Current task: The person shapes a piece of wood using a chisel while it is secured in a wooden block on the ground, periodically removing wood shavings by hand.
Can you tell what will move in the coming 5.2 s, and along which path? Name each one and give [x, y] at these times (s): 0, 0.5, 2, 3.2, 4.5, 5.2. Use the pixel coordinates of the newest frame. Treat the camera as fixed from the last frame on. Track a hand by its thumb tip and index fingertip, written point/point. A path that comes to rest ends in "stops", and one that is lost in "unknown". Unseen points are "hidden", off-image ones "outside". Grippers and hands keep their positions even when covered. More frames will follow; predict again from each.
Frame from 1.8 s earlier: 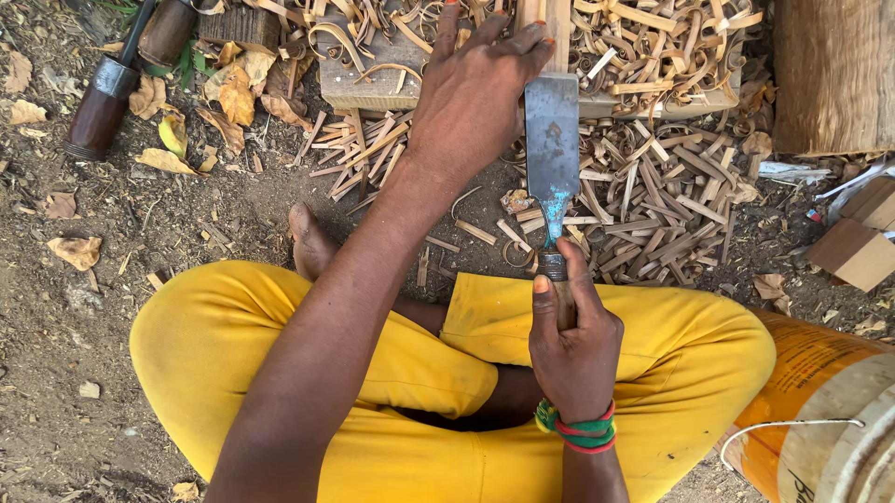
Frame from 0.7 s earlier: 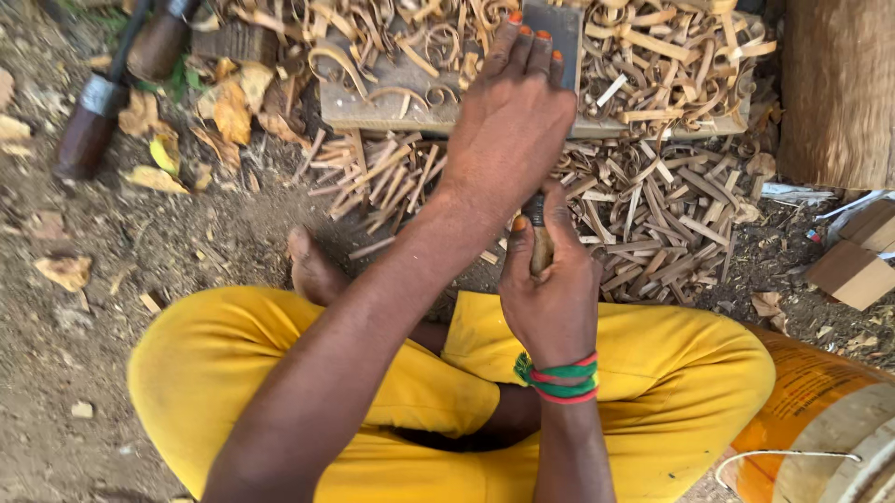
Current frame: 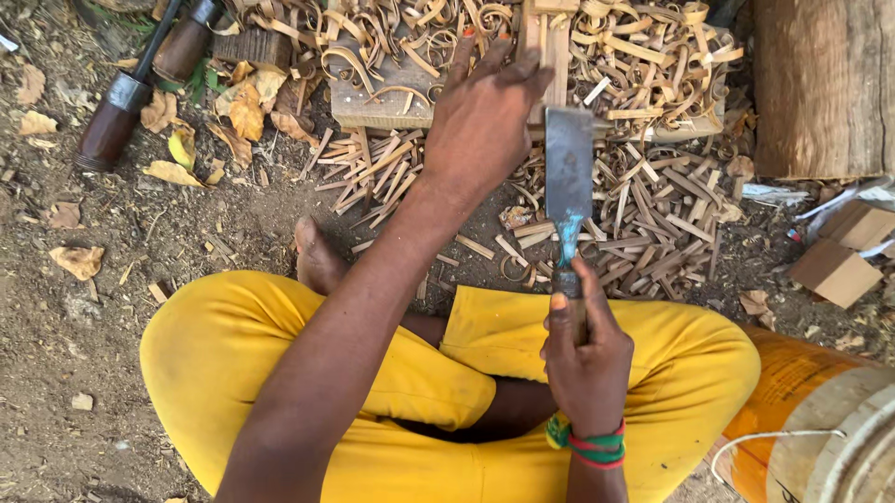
wide chisel with wooden handle: [568, 232] [549, 228] [540, 195] [568, 236] [544, 291] [543, 289]
thin pale wood strip: [544, 42] [541, 43] [543, 43] [519, 49] hidden hidden
left hand: [513, 113]/[548, 73] [498, 110]/[541, 75] [544, 152]/[550, 118] [520, 31]/[531, 9] [471, 237]/[487, 211] [508, 322]/[509, 281]
right hand: [555, 298]/[573, 260] [540, 297]/[556, 260] [533, 264]/[548, 226] [553, 292]/[566, 259] [536, 345]/[540, 310] [538, 343]/[541, 308]

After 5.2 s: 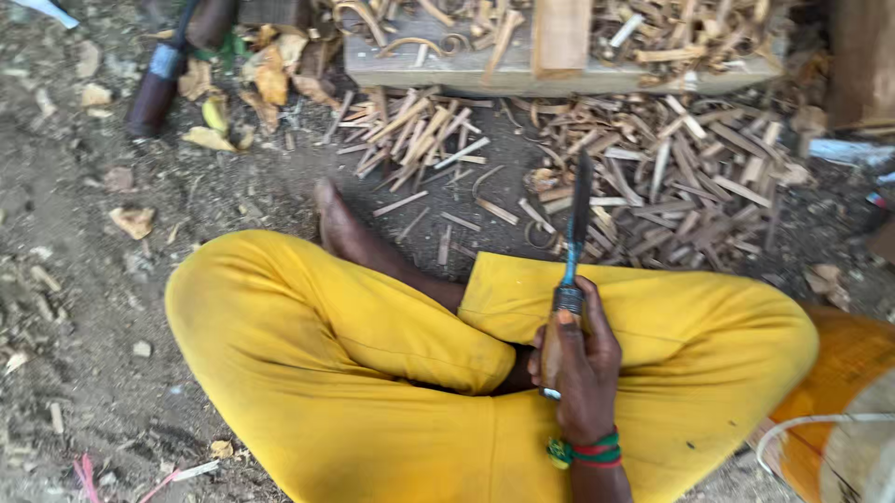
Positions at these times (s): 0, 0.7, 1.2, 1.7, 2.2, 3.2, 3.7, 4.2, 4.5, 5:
wide chisel with wooden handle: [572, 258] [564, 265] [559, 264] [538, 262] [526, 257] [553, 251] [551, 253] [548, 255] stops
thin pale wood strip: hidden hidden hidden hidden hidden [573, 98] [557, 31] outside outside outside
left hand: [532, 289]/[533, 248] [323, 281]/[266, 226] [286, 360]/[172, 331] [634, 241]/[598, 245] [670, 148]/[680, 140] [564, 66]/[578, 49] [564, 68]/outside [530, 23]/outside [538, 3]/outside [546, 22]/outside
right hand: [563, 313]/[570, 279] [551, 315]/[560, 281] [548, 313]/[557, 278] [525, 315]/[520, 293] [513, 313]/[525, 277] [543, 308]/[551, 275] [540, 308]/[551, 275] [536, 310]/[545, 276] stops

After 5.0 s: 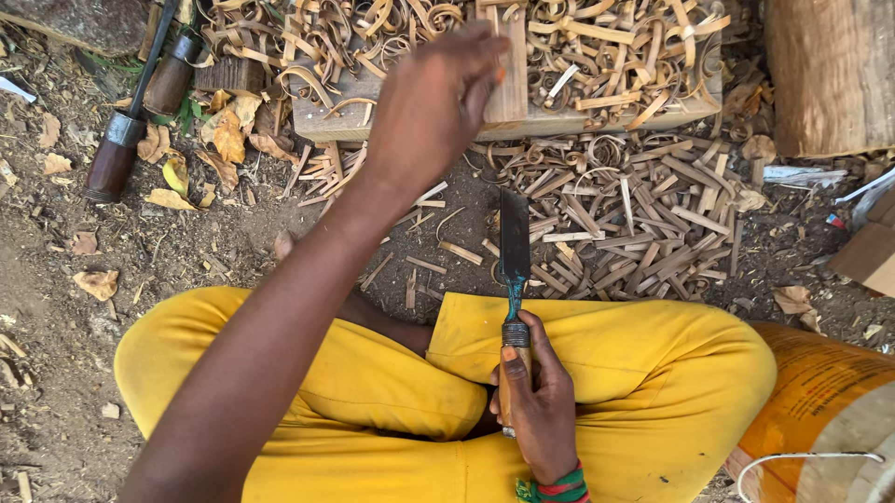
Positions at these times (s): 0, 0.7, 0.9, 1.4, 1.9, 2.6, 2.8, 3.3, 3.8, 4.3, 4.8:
wide chisel with wooden handle: [515, 293] [516, 293] [517, 292] [516, 292] [539, 262] [536, 228] [535, 224] [536, 224] [529, 215] [527, 213] [520, 216]
thin pale wood strip: [494, 31] [494, 31] [496, 36] [494, 36] [505, 37] [512, 38] [510, 41] hidden hidden hidden hidden
left hand: [492, 71]/[506, 47] [495, 87]/[499, 63] [479, 88]/[505, 64] [495, 88]/[493, 68] [468, 90]/[503, 52] [501, 85]/[514, 60] [495, 82]/[511, 58] [486, 92]/[511, 61] [492, 97]/[510, 56] [478, 92]/[510, 54] [496, 85]/[516, 54]
right hand: [507, 352]/[515, 314] [510, 351]/[518, 313] [509, 350]/[517, 312] [508, 351]/[516, 313] [521, 342]/[554, 293] [521, 297]/[549, 254] [520, 295]/[549, 251] [521, 295]/[548, 254] [516, 289]/[544, 245] [517, 289]/[535, 236] [507, 294]/[530, 240]

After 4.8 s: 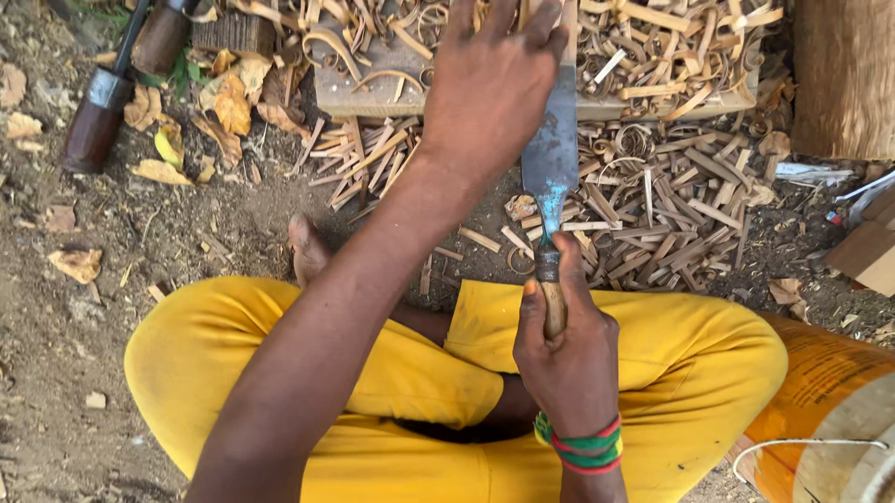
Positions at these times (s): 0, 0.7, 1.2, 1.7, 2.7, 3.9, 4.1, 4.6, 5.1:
wide chisel with wooden handle: [550, 205] [549, 207] [545, 213] [542, 137] [585, 228] [569, 182] [559, 169] [555, 122] [604, 145]
thin pale wood strip: hidden hidden [553, 23] [553, 20] [552, 12] outside outside outside [547, 10]
left hand: [527, 64]/[550, 31] [524, 53]/[528, 48] [542, 177]/[536, 172] [541, 103]/[549, 75] [541, 69]/[549, 34] [552, 107]/[560, 77] [561, 130]/[561, 96] [539, 93]/[567, 42] [515, 83]/[553, 44]
right hand: [533, 284]/[558, 230] [530, 285]/[554, 230] [522, 292]/[559, 242] [514, 205]/[543, 146] [562, 299]/[589, 258] [549, 252]/[572, 205] [541, 247]/[561, 195] [523, 196]/[555, 139] [578, 214]/[606, 168]

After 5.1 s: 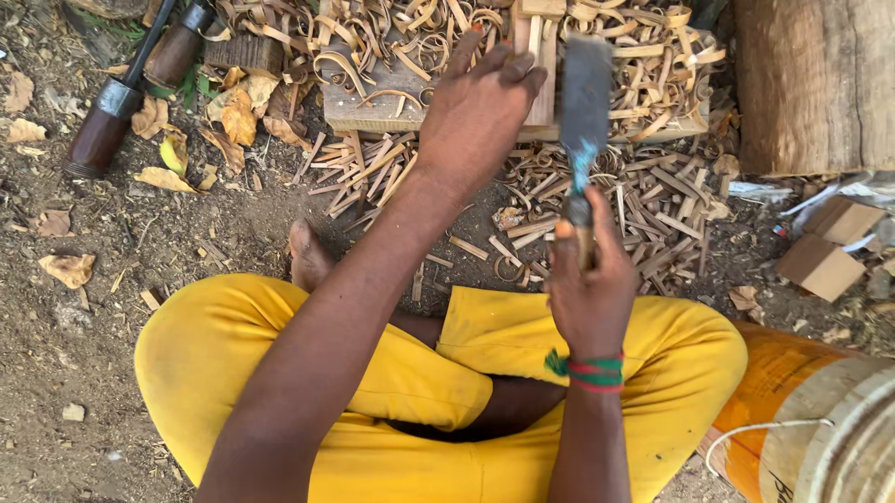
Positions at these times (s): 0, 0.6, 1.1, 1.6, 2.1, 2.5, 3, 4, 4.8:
wide chisel with wooden handle: [582, 162] [548, 219] [542, 221] [552, 219] [554, 224] [556, 222] [549, 221] [540, 218] [537, 223]
left hand: [501, 107]/[534, 74] [495, 98]/[527, 69] [483, 96]/[519, 69] [501, 94]/[529, 61] [509, 89]/[532, 50] [495, 100]/[517, 63] [486, 98]/[517, 56] [489, 96]/[521, 56] [495, 105]/[526, 60]
right hand: [559, 223]/[583, 183] [529, 281]/[554, 242] [525, 283]/[547, 243] [536, 282]/[559, 244] [535, 288]/[565, 249] [537, 286]/[566, 246] [530, 283]/[559, 244] [525, 285]/[552, 246] [524, 288]/[546, 250]

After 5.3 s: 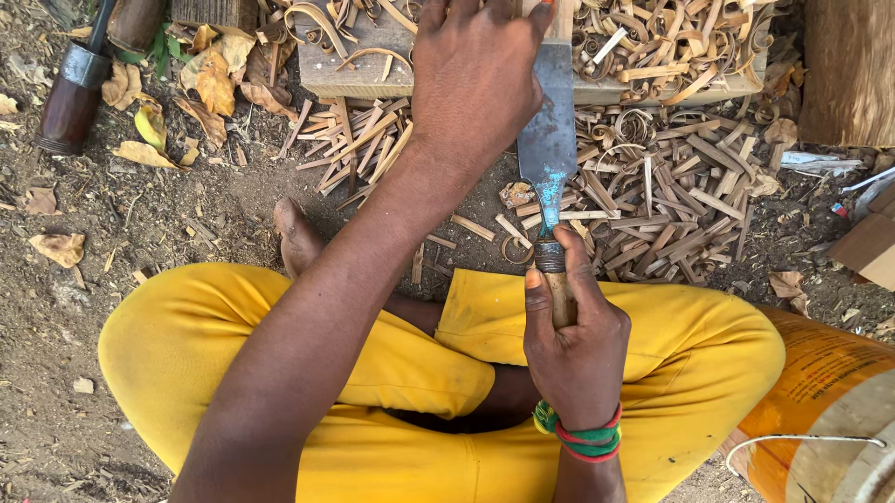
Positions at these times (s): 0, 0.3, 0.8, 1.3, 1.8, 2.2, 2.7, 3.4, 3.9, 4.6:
wide chisel with wooden handle: [548, 197] [549, 199] [551, 200] [551, 200] [544, 203] [533, 116] [612, 182] [552, 199] [556, 196] [548, 147]
left hand: [505, 54]/[538, 4] [506, 59]/[537, 0] [508, 63]/[537, 8] [507, 55]/[538, 5] [552, 168]/[554, 134] [529, 104]/[544, 67] [489, 42]/outside [491, 52]/[548, 20] [496, 58]/[546, 23] [560, 102]/[573, 56]
right hand: [530, 272]/[559, 229] [531, 274]/[559, 231] [532, 275]/[562, 232] [533, 276]/[555, 230] [526, 280]/[560, 220] [517, 183]/[539, 125] [575, 261]/[605, 212] [534, 272]/[561, 230] [538, 268]/[562, 226] [529, 218]/[553, 165]

